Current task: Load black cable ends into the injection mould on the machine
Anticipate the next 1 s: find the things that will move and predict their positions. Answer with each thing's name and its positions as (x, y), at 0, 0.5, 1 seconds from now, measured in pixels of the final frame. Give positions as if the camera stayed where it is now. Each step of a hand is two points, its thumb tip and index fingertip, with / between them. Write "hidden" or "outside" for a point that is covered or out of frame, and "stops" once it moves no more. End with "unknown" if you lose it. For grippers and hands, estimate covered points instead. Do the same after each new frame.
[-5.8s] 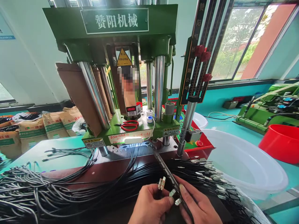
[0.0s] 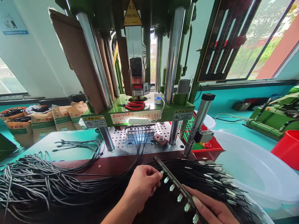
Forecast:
dark metal connector holder bar: hidden (170, 161) (162, 159)
small bunch of black cables with metal plugs: (170, 192) (164, 173) (156, 168)
small bunch of black cables with moulded ends: (139, 151) (139, 151) (134, 155)
left hand: (163, 172)/(160, 179) (140, 148)/(138, 147) (143, 153)/(137, 152)

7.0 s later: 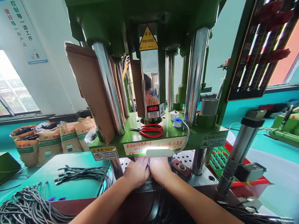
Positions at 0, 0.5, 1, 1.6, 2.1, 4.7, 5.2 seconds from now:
small bunch of black cables with metal plugs: (160, 199) (158, 200) (158, 187) (161, 189) (160, 187) (150, 207) (161, 190)
left hand: (148, 167)/(149, 163) (146, 166)/(148, 159) (149, 162)/(151, 160) (162, 162)/(164, 157) (158, 160)/(158, 159) unknown

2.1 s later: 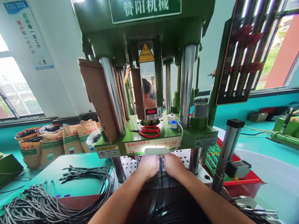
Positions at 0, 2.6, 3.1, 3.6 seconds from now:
small bunch of black cables with metal plugs: (159, 185) (149, 203) (159, 187) (158, 187)
right hand: (166, 160)/(163, 158) (146, 162)/(145, 161) (166, 159)/(164, 156) unknown

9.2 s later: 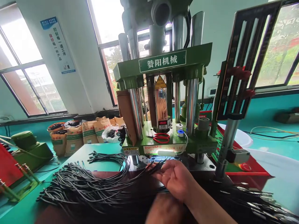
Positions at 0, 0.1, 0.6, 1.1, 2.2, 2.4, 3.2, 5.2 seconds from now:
large bundle of black cables: (152, 196) (152, 196) (157, 196) (157, 196) (155, 194) (156, 195) (155, 198) (168, 192)
left hand: (179, 215)/(185, 210) (162, 206)/(162, 186) (145, 201)/(147, 193) (145, 196)/(146, 192) (146, 198)/(147, 192) (147, 205)/(148, 189) (143, 216)/(148, 192) (140, 185)/(142, 194)
right hand: (163, 168)/(163, 163) (167, 171)/(169, 167) (167, 199)/(163, 187) (166, 191)/(164, 188) (165, 197)/(164, 191) (165, 191)/(163, 188) (165, 214)/(163, 195) (200, 188)/(195, 184)

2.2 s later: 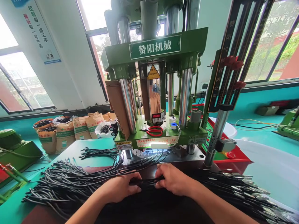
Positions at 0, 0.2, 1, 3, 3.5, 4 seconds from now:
large bundle of black cables: (148, 186) (148, 187) (148, 190) (160, 183) (180, 177) (189, 188)
left hand: (139, 190)/(140, 184) (139, 196)/(141, 181) (135, 207)/(141, 184) (133, 178)/(135, 186) (136, 180)/(138, 182) outside
right hand: (157, 187)/(156, 182) (158, 182)/(155, 180) (157, 204)/(156, 186) (190, 177)/(186, 174) (244, 178)/(238, 180) (243, 212)/(233, 204)

